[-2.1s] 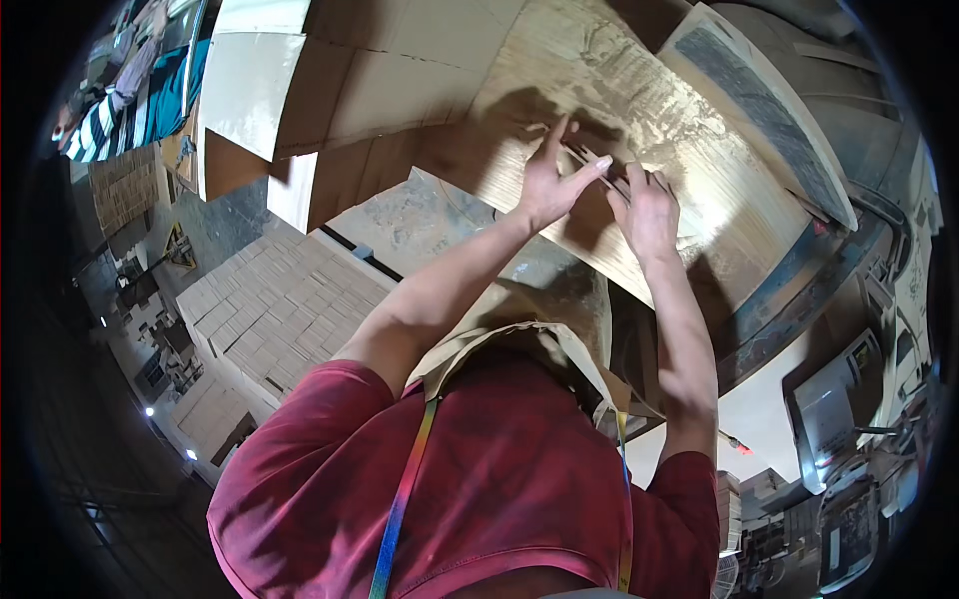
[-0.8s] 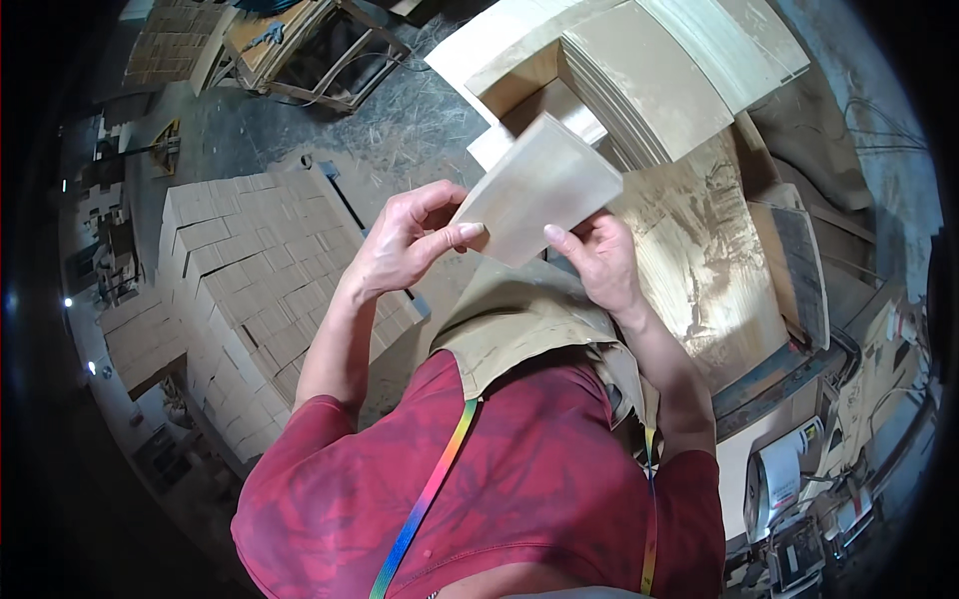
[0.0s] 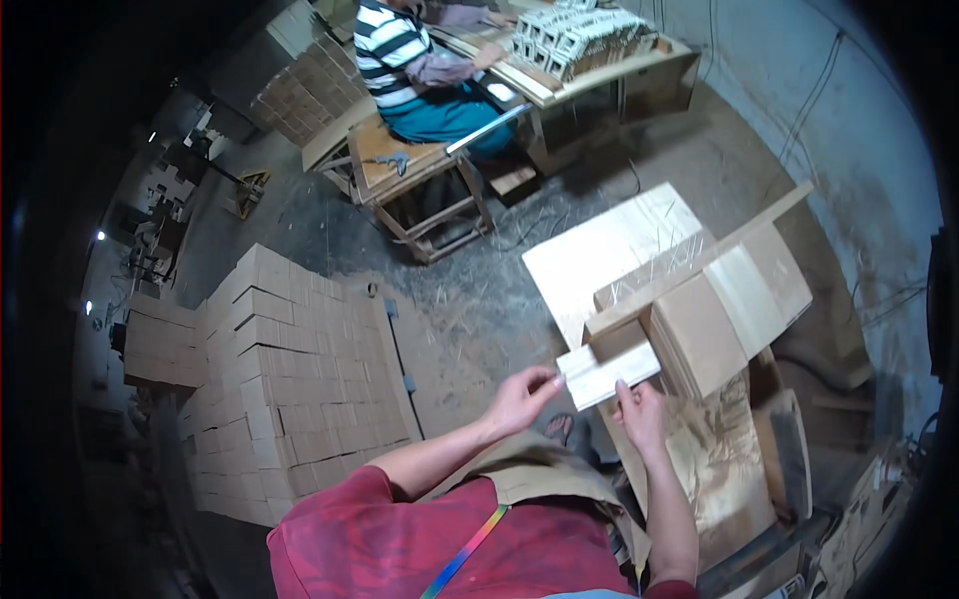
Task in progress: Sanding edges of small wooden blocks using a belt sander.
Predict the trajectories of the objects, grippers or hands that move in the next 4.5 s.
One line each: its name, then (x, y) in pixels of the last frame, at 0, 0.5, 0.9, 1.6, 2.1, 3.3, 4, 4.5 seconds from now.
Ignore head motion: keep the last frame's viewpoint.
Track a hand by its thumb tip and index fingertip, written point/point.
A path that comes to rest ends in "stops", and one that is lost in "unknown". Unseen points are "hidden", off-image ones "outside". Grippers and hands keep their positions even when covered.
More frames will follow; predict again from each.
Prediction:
small bundle of thin wooden boards: (608, 373) (618, 362) (617, 354) (613, 341) (613, 341) hidden hidden hidden
left hand: (558, 376)/(557, 371) (590, 383)/(560, 396) (597, 381)/(560, 405) (574, 358)/(563, 378) (559, 435)/(548, 424) outside outside outside
right hand: (619, 383)/(621, 402) (626, 370)/(648, 388) (618, 368)/(644, 379) (622, 515)/(602, 527) (504, 562)/(488, 552) (348, 585)/(345, 580) outside outside

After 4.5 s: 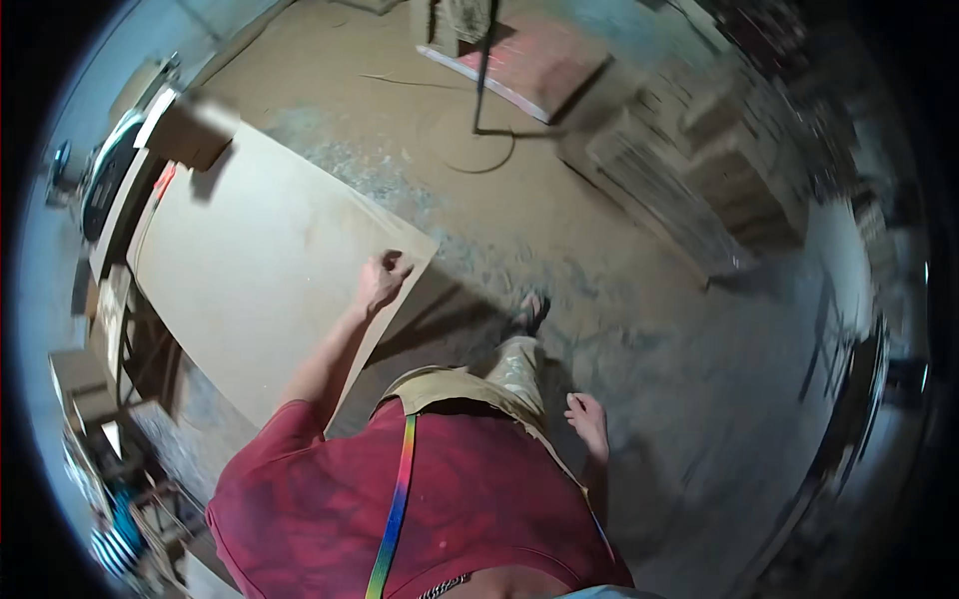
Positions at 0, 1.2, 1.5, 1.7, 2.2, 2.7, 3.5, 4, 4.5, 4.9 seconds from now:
stack of thin pale wooden boards: (168, 124) (168, 124) (168, 124) (168, 124) (161, 133) (144, 104) (154, 107) stops
left hand: (408, 268)/(398, 260) (375, 250)/(365, 276) (241, 204)/(256, 222) (168, 170)/(188, 179) (154, 149)/(171, 159) (144, 122)/(157, 141) (153, 117)/(162, 143) (155, 126)/(158, 149) (157, 118)/(157, 137) (154, 122)/(158, 136)
right hand: (571, 401)/(569, 404) (342, 78)/(351, 75) (268, 58)/(283, 52) (174, 83)/(188, 90) (164, 136)/(181, 139) (141, 102)/(147, 122) (157, 107)/(149, 117) (168, 90)/(157, 97) (165, 111)/(156, 114) (164, 100)/(151, 107)

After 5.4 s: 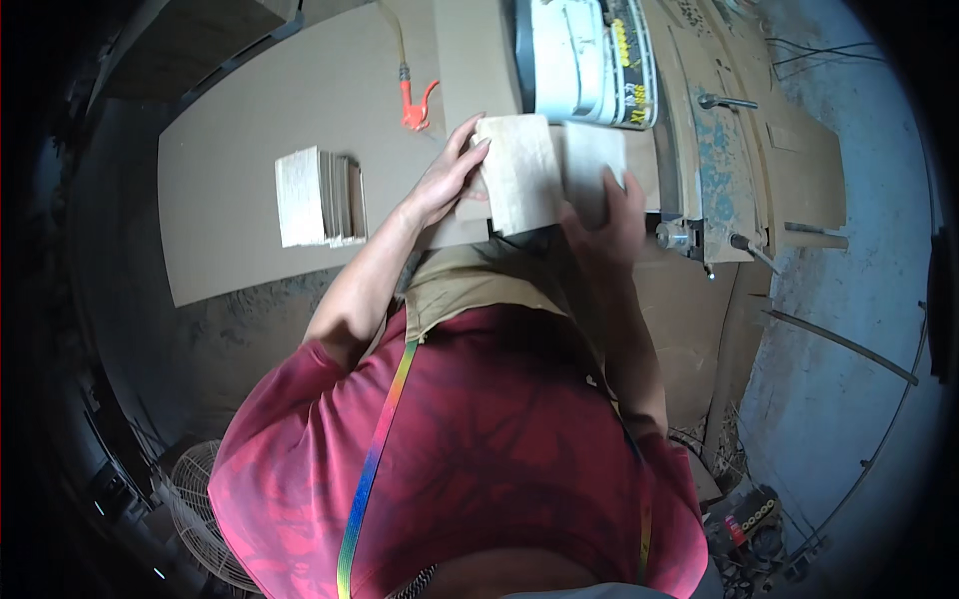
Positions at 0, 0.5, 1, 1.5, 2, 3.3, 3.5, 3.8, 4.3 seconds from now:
thin pale wooden board: (593, 169) (629, 147) hidden hidden hidden hidden hidden hidden hidden
thin pale wooden board: hidden hidden (523, 165) (629, 166) hidden hidden hidden hidden hidden
thin pale wooden board: hidden hidden hidden hidden hidden (628, 186) (619, 175) (610, 168) hidden
left hand: (482, 135)/(486, 122) (498, 142)/(491, 133) (484, 128)/(486, 126) (489, 149)/(490, 137) (502, 143)/(492, 126) (499, 156)/(499, 134) (498, 157)/(497, 134) (498, 157)/(496, 134) (484, 140)/(487, 132)
right hand: (560, 206)/(594, 171) (612, 145)/(630, 133) (514, 208)/(540, 164) (614, 179)/(627, 164) (533, 210)/(570, 171) (601, 214)/(629, 187) (594, 200)/(616, 173) (588, 193)/(609, 167) (507, 203)/(520, 166)

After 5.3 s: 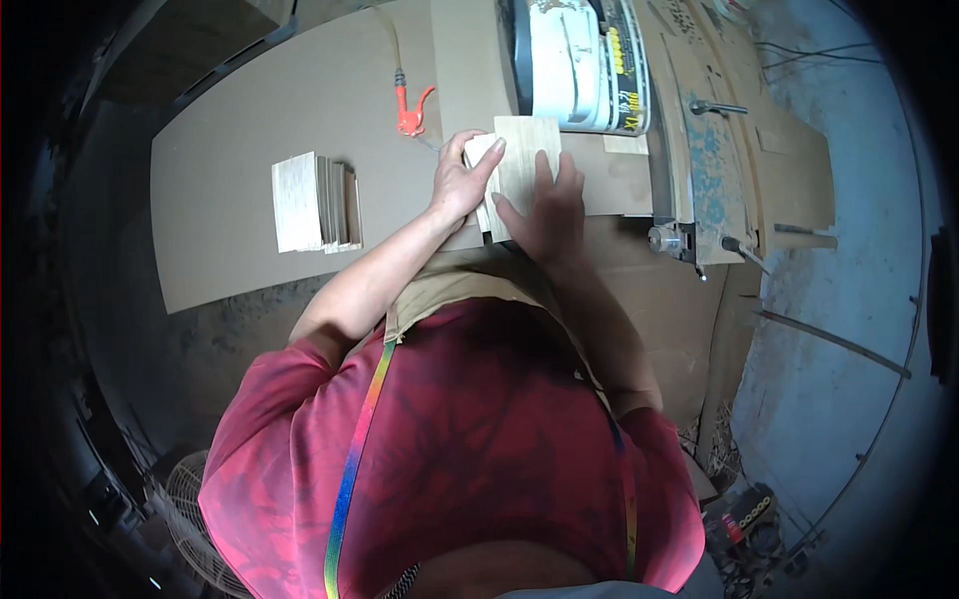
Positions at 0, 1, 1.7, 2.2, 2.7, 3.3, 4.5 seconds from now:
stack of thin pale wooden boards: (493, 183) (503, 180) (509, 177) (498, 181) (505, 187) (531, 181) (530, 186)
thin pale wooden board: hidden (548, 179) (625, 149) hidden hidden hidden hidden
thin pale wooden board: hidden hidden hidden (517, 172) (570, 166) (627, 164) hidden
left hand: (499, 151)/(483, 134) (491, 150)/(482, 138) (495, 154)/(484, 137) (477, 150)/(490, 144) (486, 174)/(485, 142) (516, 167)/(507, 139) (509, 166)/(507, 151)
right hand: (511, 198)/(539, 161) (525, 218)/(557, 179) (525, 195)/(542, 176) (510, 212)/(526, 178) (561, 211)/(576, 188) (559, 191)/(575, 166) (611, 210)/(629, 194)

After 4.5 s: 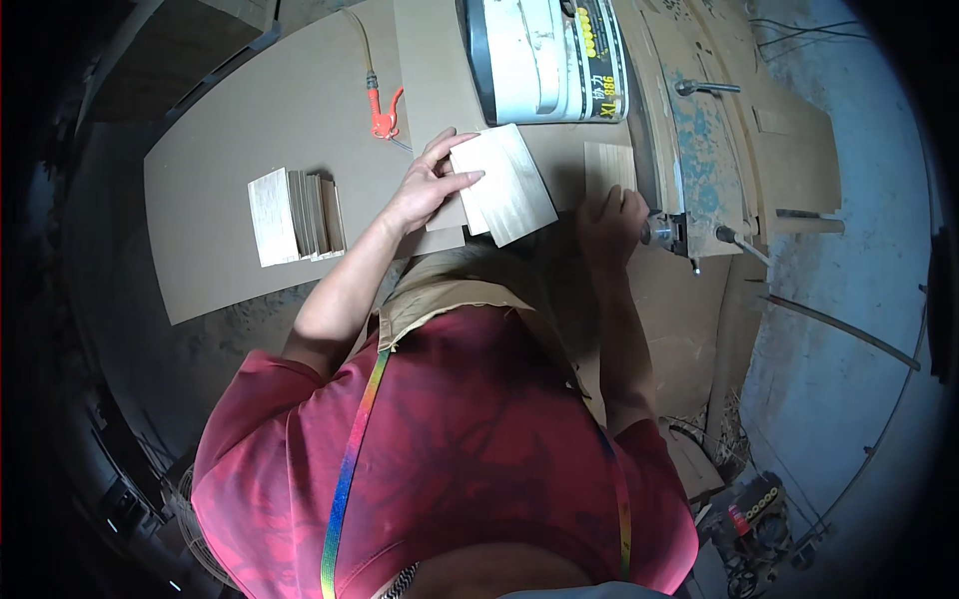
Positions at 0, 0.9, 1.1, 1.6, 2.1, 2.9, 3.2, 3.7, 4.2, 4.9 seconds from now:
stack of thin pale wooden boards: (502, 184) (498, 185) (508, 180) (501, 184) (483, 180) (488, 184) (498, 188) (503, 173) (501, 180) (497, 182)
thin pale wooden board: hidden hidden hidden (605, 172) (602, 132) hidden hidden hidden hidden hidden
thin pale wooden board: hidden hidden hidden hidden (514, 179) (601, 130) hidden hidden hidden hidden
thin pale wooden board: hidden hidden hidden hidden hidden (530, 185) (608, 161) (600, 129) hidden hidden
thin pale wooden board: hidden hidden hidden hidden hidden hidden hidden (513, 170) (556, 178) (601, 131)
left hand: (477, 166)/(478, 149) (479, 171)/(470, 146) (491, 168)/(478, 144) (481, 171)/(471, 147) (495, 166)/(478, 138) (487, 183)/(472, 151) (484, 187)/(470, 154) (506, 169)/(485, 134) (479, 167)/(480, 135) (498, 163)/(483, 141)
right hand: (595, 203)/(613, 185) (591, 177)/(609, 163) (580, 140)/(602, 121) (584, 206)/(608, 183) (504, 221)/(527, 183) (526, 227)/(552, 193) (585, 186)/(612, 164) (503, 208)/(538, 174) (542, 219)/(573, 189) (523, 218)/(553, 183)

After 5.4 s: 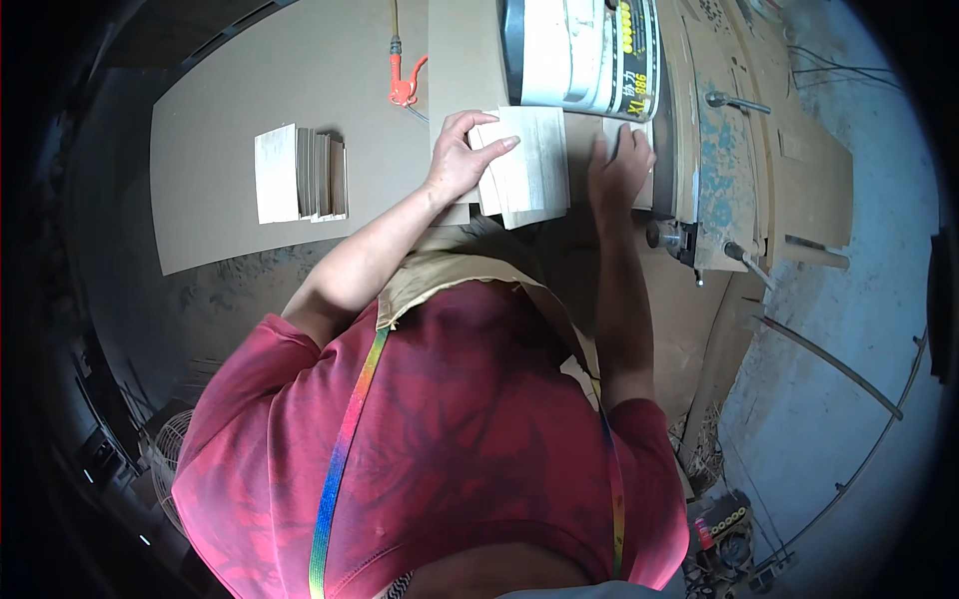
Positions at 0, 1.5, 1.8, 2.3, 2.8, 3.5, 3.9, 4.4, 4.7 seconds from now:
stack of thin pale wooden boards: (523, 165) (510, 161) (510, 162) (510, 163) (506, 165) (514, 165) (505, 172) (520, 169) (506, 165)
thin pale wooden board: hidden hidden (527, 157) (628, 156) (627, 125) hidden hidden hidden hidden
thin pale wooden board: hidden hidden hidden hidden (524, 162) (625, 150) hidden hidden hidden
thin pale wooden board: hidden hidden hidden hidden hidden hidden (606, 189) (627, 141) hidden
left hand: (511, 143)/(498, 121) (492, 153)/(486, 113) (500, 145)/(489, 110) (496, 151)/(493, 119) (493, 129)/(488, 111) (502, 150)/(496, 123) (495, 149)/(491, 123) (510, 149)/(502, 120) (493, 149)/(486, 120)
right hand: (592, 143)/(622, 125) (607, 172)/(624, 158) (514, 181)/(551, 145) (602, 189)/(627, 167) (502, 198)/(534, 169) (601, 150)/(627, 133) (575, 211)/(604, 190) (541, 170)/(566, 148) (579, 209)/(612, 191)

